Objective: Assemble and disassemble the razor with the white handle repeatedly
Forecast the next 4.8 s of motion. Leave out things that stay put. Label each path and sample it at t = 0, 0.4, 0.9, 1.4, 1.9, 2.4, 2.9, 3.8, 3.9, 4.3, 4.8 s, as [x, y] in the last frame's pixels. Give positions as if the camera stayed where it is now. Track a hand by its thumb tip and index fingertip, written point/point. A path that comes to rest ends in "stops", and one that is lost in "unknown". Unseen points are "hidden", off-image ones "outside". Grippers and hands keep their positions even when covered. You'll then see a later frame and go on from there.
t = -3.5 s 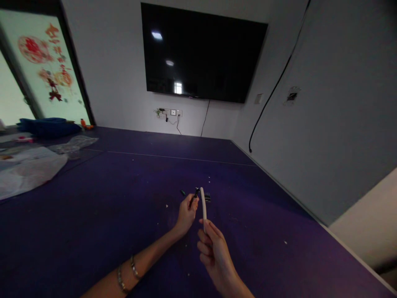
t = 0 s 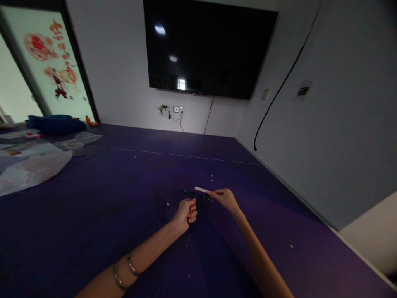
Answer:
black and silver razor handle: [192, 203] [193, 202] [192, 191] [193, 193] [194, 194] [195, 195] [191, 192] [190, 188] [189, 188] [190, 189] [191, 193]
white-handled toothbrush: [207, 192] [211, 191] [214, 182] [211, 192] [213, 189] [216, 189] [222, 176] [203, 212] stops
left hand: [195, 200]/[193, 202] [198, 197]/[197, 201] [199, 191]/[201, 190] [200, 193]/[201, 191] [201, 194]/[202, 193] [200, 193]/[201, 192] [196, 188]/[196, 187] [194, 184]/[195, 183] [194, 185]/[195, 184] [195, 186]/[196, 185] [196, 189]/[197, 188]
right hand: [209, 193]/[210, 197] [214, 190]/[214, 197] [222, 187]/[215, 181] [221, 193]/[213, 188] [223, 192]/[215, 188] [225, 194]/[217, 190] [225, 184]/[221, 178] [203, 206]/[205, 210] [203, 207]/[204, 210] [202, 205]/[204, 209] [211, 195]/[209, 193]

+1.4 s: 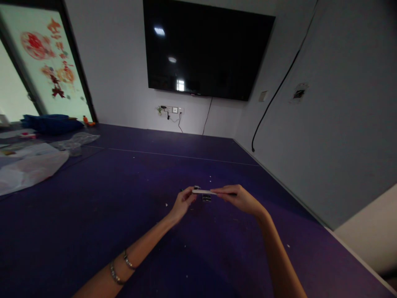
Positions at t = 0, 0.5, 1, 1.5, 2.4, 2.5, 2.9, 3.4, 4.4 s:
white-handled toothbrush: [208, 192] [211, 190] [214, 190] [220, 176] [201, 213] stops
left hand: [198, 193]/[200, 192] [199, 194]/[200, 194] [198, 194]/[199, 193] [194, 189]/[194, 187] [192, 185]/[193, 184] [192, 185]/[194, 184] [193, 186]/[194, 185] [194, 190]/[195, 189] [194, 190]/[195, 189]
right hand: [219, 193]/[211, 188] [221, 192]/[213, 188] [222, 194]/[215, 190] [223, 184]/[219, 179] [202, 207]/[203, 211] [201, 207]/[203, 211] [200, 206]/[203, 210] [209, 195]/[208, 194] [210, 190]/[205, 188]

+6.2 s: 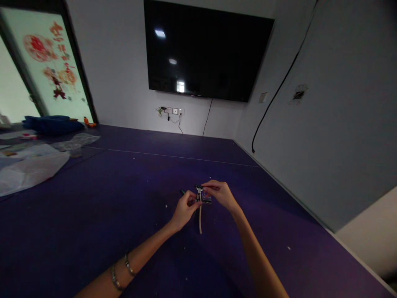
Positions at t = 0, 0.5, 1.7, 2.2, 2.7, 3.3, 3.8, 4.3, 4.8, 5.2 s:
black and silver razor handle: [198, 199] [198, 199] [198, 199] [198, 198] [189, 193] [191, 196] [193, 210] stops
dark razor cartridge: [199, 187] [199, 188] [200, 187] [199, 186] [192, 175] [195, 176] [196, 195] stops
left hand: [201, 202]/[196, 200] [202, 202]/[197, 200] [202, 202]/[197, 202] [201, 199]/[197, 198] [192, 185]/[194, 184] [191, 185]/[194, 186] [178, 179]/[181, 178] [178, 182]/[181, 179] [182, 192]/[184, 187] [185, 196]/[185, 190]
right hand: [204, 189]/[201, 187] [204, 189]/[202, 187] [204, 190]/[202, 189] [204, 188]/[202, 185] [196, 196]/[194, 197] [191, 194]/[193, 204] [196, 209]/[196, 214] [195, 208]/[195, 208] [201, 203]/[201, 209] [212, 208]/[213, 215]

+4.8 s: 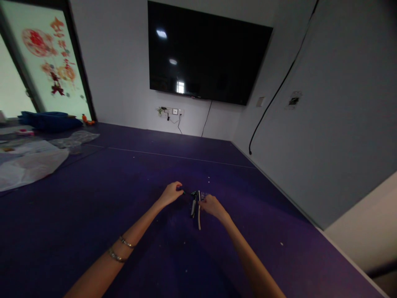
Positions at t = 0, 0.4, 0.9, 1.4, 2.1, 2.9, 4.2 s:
dark razor cartridge with green strip: [183, 190] [183, 191] [184, 191] [198, 190] [199, 193] [198, 192] [207, 196]
left hand: [182, 191]/[184, 186] [185, 194]/[184, 189] [185, 193]/[186, 189] [198, 195]/[202, 185] [197, 198]/[202, 188] [194, 192]/[196, 192] [203, 200]/[206, 193]
right hand: [200, 202]/[200, 207] [210, 206]/[211, 213] [210, 204]/[209, 209] [204, 192]/[204, 188] [202, 194]/[202, 188] [201, 195]/[200, 192] [209, 196]/[206, 195]

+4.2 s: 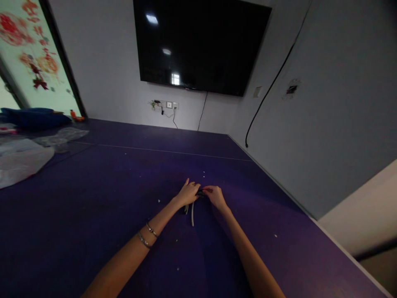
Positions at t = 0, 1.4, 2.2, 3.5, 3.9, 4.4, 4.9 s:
black and silver razor handle: [187, 209] [187, 209] [187, 209] [187, 201] [188, 198] [202, 197] [246, 205]
dark razor cartridge: hidden hidden hidden [189, 190] [189, 185] [203, 182] [240, 191]
left hand: [198, 196]/[201, 188] [197, 196]/[200, 185] [197, 196]/[200, 186] [189, 206]/[186, 207] [190, 203]/[187, 206] [203, 205]/[199, 205] [196, 208]/[190, 208]
right hand: [204, 191]/[201, 190] [206, 189]/[203, 189] [200, 196]/[198, 191] [207, 188]/[204, 188] [208, 188]/[206, 186] [200, 194]/[202, 191] [241, 198]/[240, 197]

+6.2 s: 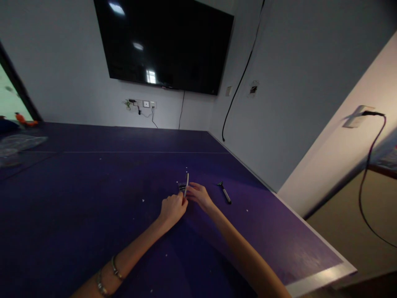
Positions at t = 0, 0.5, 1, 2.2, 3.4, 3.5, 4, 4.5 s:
white-handled toothbrush: [185, 190] [205, 191] [236, 194] [235, 198] stops
dark razor cartridge tray: [182, 188] [182, 188] [182, 187] [197, 191] [238, 191] [238, 191] [238, 191] hidden
left hand: [184, 199]/[181, 200] [192, 199]/[189, 201] [184, 190]/[183, 185] [195, 194]/[197, 184] [189, 204]/[191, 195] [189, 204]/[190, 195] [187, 204]/[188, 196] [175, 199]/[176, 192]
right hand: [187, 187]/[187, 184] [203, 184]/[201, 185] [232, 188]/[231, 188] [210, 196]/[208, 182] [242, 193]/[236, 180] [241, 194]/[235, 180] [241, 194]/[233, 180] [219, 183]/[215, 173]

